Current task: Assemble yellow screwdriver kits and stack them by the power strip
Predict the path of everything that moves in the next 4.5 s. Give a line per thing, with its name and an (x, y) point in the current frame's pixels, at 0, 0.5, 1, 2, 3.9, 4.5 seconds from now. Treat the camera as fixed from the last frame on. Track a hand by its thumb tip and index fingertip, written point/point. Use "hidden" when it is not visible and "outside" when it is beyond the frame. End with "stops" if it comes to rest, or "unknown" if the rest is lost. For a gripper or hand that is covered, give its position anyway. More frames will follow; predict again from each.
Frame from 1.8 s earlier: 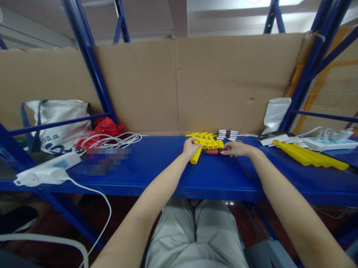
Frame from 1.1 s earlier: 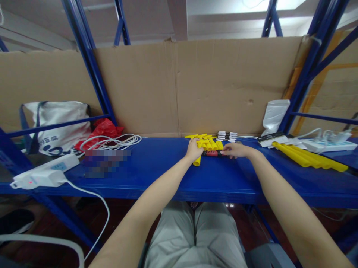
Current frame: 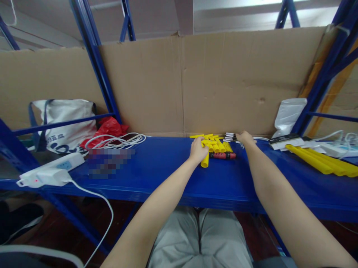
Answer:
yellow T-shaped scraper: (205, 155) (205, 155) (205, 154) (197, 145) (192, 139) (212, 146)
black and white packaging card: (234, 136) (235, 129) (226, 127) (222, 130) (207, 142) (206, 137)
left hand: (205, 146)/(206, 138) (205, 146)/(206, 138) (207, 141)/(207, 136) (202, 138)/(200, 139) (192, 136)/(195, 137) (199, 134)/(200, 136)
right hand: (235, 134)/(239, 134) (242, 131)/(246, 130) (233, 129)/(237, 122) (232, 130)/(235, 131) (215, 140)/(220, 142) (216, 137)/(220, 139)

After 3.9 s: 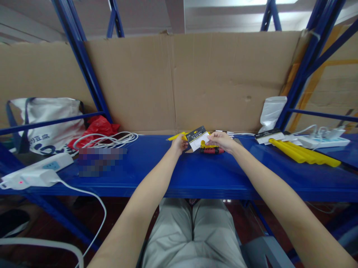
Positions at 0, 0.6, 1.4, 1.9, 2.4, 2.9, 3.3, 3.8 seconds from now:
yellow T-shaped scraper: (183, 137) (202, 143) (211, 152) (212, 151) (215, 149) stops
black and white packaging card: (197, 138) (197, 134) (201, 129) (201, 130) (205, 128) (206, 128) (206, 128) (202, 128)
left hand: (184, 133)/(186, 134) (190, 132)/(192, 133) (190, 127)/(198, 129) (192, 131)/(194, 134) (196, 132)/(185, 127) (201, 135)/(202, 130) (200, 136)/(202, 129) (199, 137)/(198, 128)
right hand: (205, 137)/(209, 138) (206, 134)/(209, 136) (208, 129)/(213, 132) (209, 128)/(214, 132) (217, 128)/(218, 130) (217, 128)/(220, 130) (215, 128)/(221, 129) (206, 140)/(207, 135)

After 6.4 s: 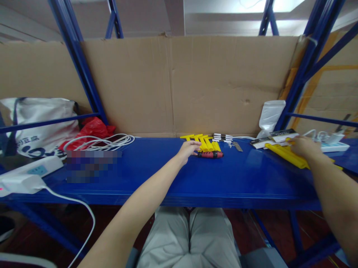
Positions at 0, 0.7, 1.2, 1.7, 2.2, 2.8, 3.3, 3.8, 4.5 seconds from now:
yellow T-shaped scraper: (189, 139) (190, 142) (185, 143) (196, 133) (213, 140) (207, 138) (200, 142) (197, 152) (197, 151)
left hand: (198, 147)/(202, 145) (193, 150)/(194, 150) (189, 147)/(187, 146) (198, 145)/(200, 140) (207, 154)/(212, 153) (202, 147)/(205, 137) (201, 146)/(204, 137) (200, 149)/(201, 141) (200, 149)/(202, 141)
right hand: (292, 143)/(285, 141) (221, 125)/(215, 124) (218, 141)/(214, 140) (212, 135)/(212, 134) (222, 127)/(220, 131) (211, 131)/(214, 133) (207, 137)/(206, 135) (234, 143)/(243, 145) (237, 149)/(242, 148)

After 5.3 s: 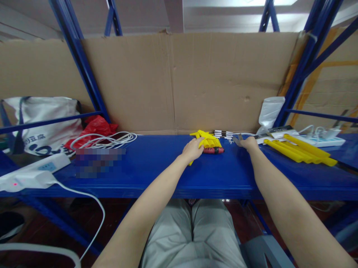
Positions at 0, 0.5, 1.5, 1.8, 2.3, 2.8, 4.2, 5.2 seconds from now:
metal scraper blade: (241, 139) (231, 138) (206, 135) (208, 135) (209, 135) (208, 135) (219, 144) (209, 136)
left hand: (202, 145)/(203, 138) (202, 146)/(203, 138) (201, 149)/(206, 143) (201, 149)/(206, 142) (199, 147)/(205, 140) (198, 146)/(208, 139) (206, 148)/(215, 140) (198, 143)/(206, 134)

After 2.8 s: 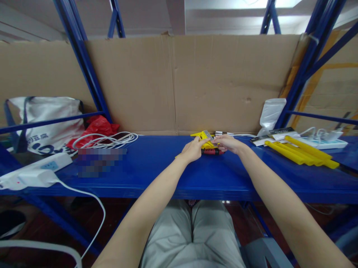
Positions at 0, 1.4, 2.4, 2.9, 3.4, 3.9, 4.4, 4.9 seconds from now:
metal scraper blade: (209, 136) (220, 145) (209, 137) (214, 145) (214, 144) (214, 144) (214, 145) hidden
yellow plastic clamp plate: hidden hidden (219, 143) (219, 143) (223, 142) (232, 135) (221, 136) (212, 142)
left hand: (199, 147)/(209, 140) (206, 149)/(216, 141) (199, 144)/(206, 135) (204, 149)/(211, 141) stops
right hand: (208, 143)/(215, 142) (212, 137)/(215, 139) (222, 142)/(223, 145) (220, 145)/(222, 148) (226, 145)/(226, 144) (234, 129)/(233, 130) (219, 134)/(219, 133) (205, 137)/(215, 141)

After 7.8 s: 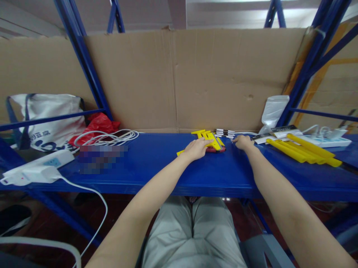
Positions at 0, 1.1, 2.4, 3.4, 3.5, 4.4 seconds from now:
yellow T-shaped scraper: (200, 147) (200, 148) (200, 148) (199, 146) (199, 146) (193, 146)
yellow plastic clamp plate: (214, 144) (215, 146) (215, 147) (212, 142) (212, 141) (197, 129)
left hand: (206, 146)/(212, 141) (207, 148)/(213, 144) (206, 148)/(214, 144) (204, 145)/(208, 133) (203, 145)/(208, 134) (200, 139)/(199, 136)

